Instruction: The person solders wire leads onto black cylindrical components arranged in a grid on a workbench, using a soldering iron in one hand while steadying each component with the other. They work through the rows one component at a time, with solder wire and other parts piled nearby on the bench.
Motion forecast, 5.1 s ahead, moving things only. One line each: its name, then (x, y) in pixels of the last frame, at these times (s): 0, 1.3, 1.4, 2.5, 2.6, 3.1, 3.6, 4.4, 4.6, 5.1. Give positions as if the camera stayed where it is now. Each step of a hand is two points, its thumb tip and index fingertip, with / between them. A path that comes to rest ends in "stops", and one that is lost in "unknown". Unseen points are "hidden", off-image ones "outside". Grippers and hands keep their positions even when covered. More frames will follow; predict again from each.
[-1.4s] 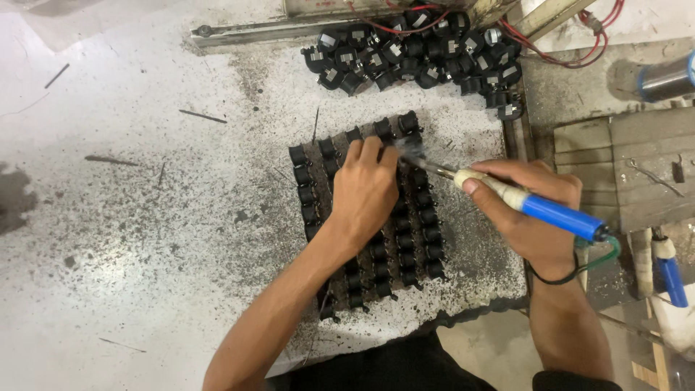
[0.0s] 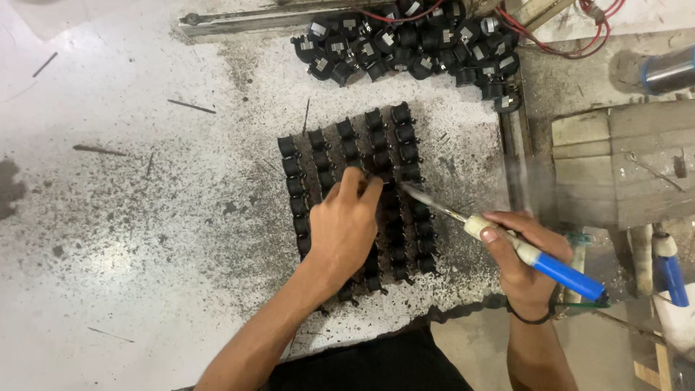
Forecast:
blue-handled soldering iron: (510, 242) (519, 243) (523, 241) (503, 266) (519, 268) (510, 276) (510, 274) (517, 296) (522, 301) (498, 310)
thin solder wire strand: (388, 182) hidden hidden hidden hidden (393, 204) (402, 203) (406, 226) (406, 227) hidden
left hand: (364, 200)/(378, 178) (373, 192)/(379, 182) (369, 195)/(374, 184) (371, 221)/(375, 204) (360, 224)/(368, 207) (370, 224)/(383, 204) (379, 223)/(387, 204) (380, 246)/(392, 225) stops
right hand: (484, 230)/(490, 214) (481, 226)/(491, 207) (490, 227)/(498, 209) (471, 249)/(482, 231) (488, 251)/(496, 234) (488, 266)/(494, 248) (479, 256)/(489, 237) (491, 278)/(501, 260) (495, 283)/(504, 263) (463, 286)/(475, 267)

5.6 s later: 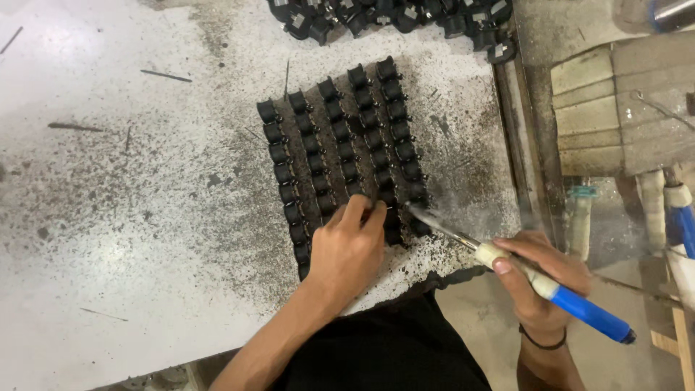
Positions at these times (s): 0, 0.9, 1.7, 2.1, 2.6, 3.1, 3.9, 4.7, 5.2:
blue-handled soldering iron: (521, 273) (535, 270) (509, 315) (530, 308) (526, 331) (526, 333) (497, 343) (496, 323) (471, 345)
left hand: (372, 228)/(382, 202) (363, 232)/(372, 209) (387, 260)/(396, 232) (368, 257)/(383, 231) (385, 273)/(396, 248) (394, 266)/(397, 252) (365, 281)/(374, 261) (342, 266)/(355, 238) (357, 268)/(369, 247)
right hand: (497, 259)/(504, 240) (506, 257)/(509, 238) (474, 290)/(488, 271) (509, 293)/(514, 275) (496, 311)/(508, 291) (491, 316)/(501, 294) (472, 323)/(481, 302) (474, 308)/(482, 286) (435, 308)/(448, 291)

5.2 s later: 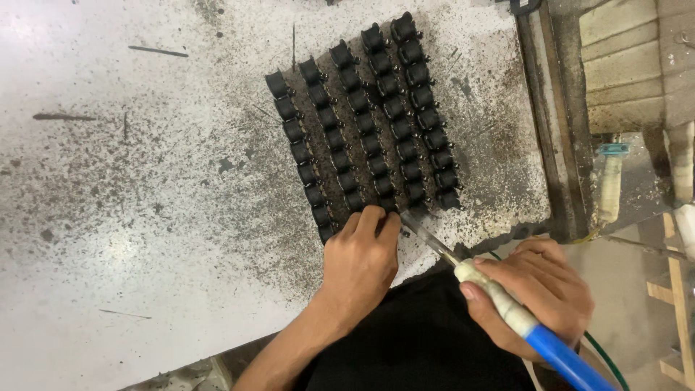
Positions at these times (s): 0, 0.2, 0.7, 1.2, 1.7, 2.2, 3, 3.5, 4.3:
blue-handled soldering iron: (510, 312) (505, 306) (535, 286) (529, 297) (536, 264) (513, 284) (526, 237) (500, 251) (510, 210)
thin solder wire strand: hidden hidden hidden hidden (392, 197) (392, 189) (392, 178) hidden hidden
left hand: (379, 245)/(390, 222) (383, 233)/(391, 216) (369, 236)/(381, 205) (381, 237)/(387, 219) (364, 228)/(379, 194) (379, 224)/(388, 201) (368, 207)/(378, 179) (382, 193)/(383, 181) (367, 180)/(375, 159)
right hand: (469, 278)/(482, 260) (469, 280)/(481, 259) (504, 271)/(513, 249) (497, 278)/(511, 256) (514, 251)/(518, 232) (467, 260)/(477, 239) (502, 223)/(505, 207) (459, 234)/(470, 208) (473, 191)/(481, 174)

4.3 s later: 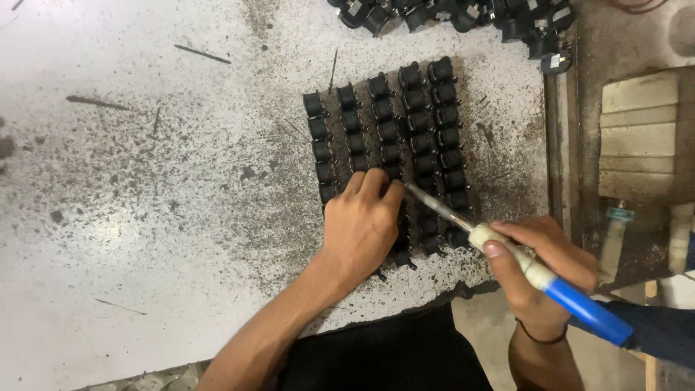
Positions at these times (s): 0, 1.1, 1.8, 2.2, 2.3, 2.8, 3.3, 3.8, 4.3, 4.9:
blue-handled soldering iron: (521, 262) (520, 237) (546, 227) (523, 210) (525, 208) (510, 217) (504, 208) (528, 178) (523, 173) (519, 171)
thin solder wire strand: hidden (400, 167) (344, 245) (307, 295) (308, 293) (314, 299) (313, 301) (307, 283) (318, 271) (320, 275)
left hand: (381, 207)/(393, 188) (375, 191)/(388, 170) (369, 189)/(383, 176) (371, 167)/(384, 148) (374, 171)/(383, 155) (375, 175)/(383, 155) (384, 165)/(390, 146) (364, 127)/(381, 100) (376, 146)/(381, 131) (373, 146)/(382, 127)
right hand: (487, 238)/(497, 222) (489, 221)/(500, 205) (502, 207)/(510, 185) (498, 196)/(506, 181) (497, 196)/(506, 180) (471, 197)/(486, 175) (459, 188)/(474, 166) (503, 163)/(508, 146) (493, 159)/(501, 140) (481, 154)/(490, 135)

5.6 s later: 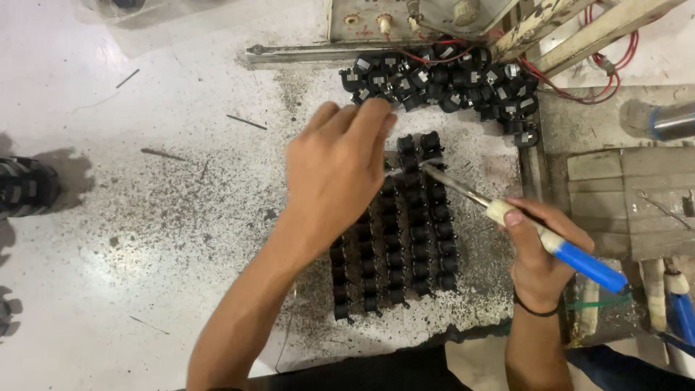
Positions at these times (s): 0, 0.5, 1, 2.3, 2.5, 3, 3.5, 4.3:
blue-handled soldering iron: (529, 229) (512, 237) (509, 230) (491, 202) (491, 205) (482, 197) (505, 201) (469, 205)
thin solder wire strand: (293, 304) (298, 283) (308, 268) (307, 278) (311, 280) (317, 283) (308, 272) (299, 308)
left hand: (380, 146)/(377, 142) (379, 176)/(384, 157) (372, 138)/(373, 125) (370, 160)/(381, 154) (375, 164)/(385, 158) (378, 169)/(390, 152) (382, 152)/(385, 143) (351, 177)/(358, 168)
right hand: (513, 213)/(513, 202) (491, 222)/(497, 207) (492, 218)/(496, 206) (467, 190)/(472, 175) (468, 192)/(473, 177) (456, 183)/(463, 169) (479, 186)/(482, 172) (444, 193)/(449, 177)

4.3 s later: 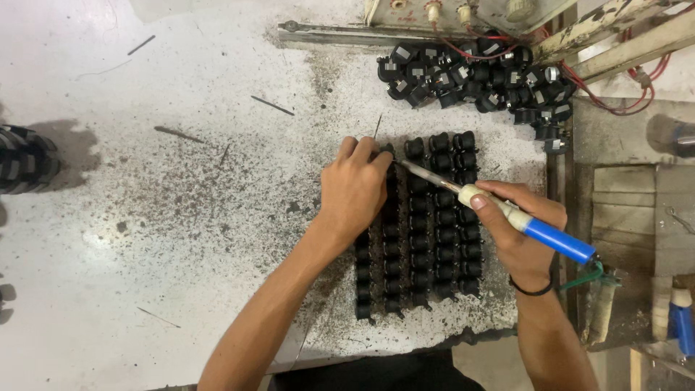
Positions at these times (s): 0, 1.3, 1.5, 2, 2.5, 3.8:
blue-handled soldering iron: (502, 211) (505, 236) (501, 234) (502, 229) (508, 245) (508, 289)
thin solder wire strand: (314, 304) (311, 330) (312, 329) (311, 332) (384, 187) (395, 214)
left hand: (374, 172)/(383, 163) (378, 197)/(384, 188) (378, 195)/(385, 188) (379, 197)/(387, 184) (368, 197)/(371, 186) (373, 231)/(383, 213)
right hand: (476, 197)/(482, 180) (476, 221)/(485, 204) (471, 218)/(479, 201) (470, 213)/(477, 197) (491, 231)/(496, 214) (484, 274)/(492, 254)

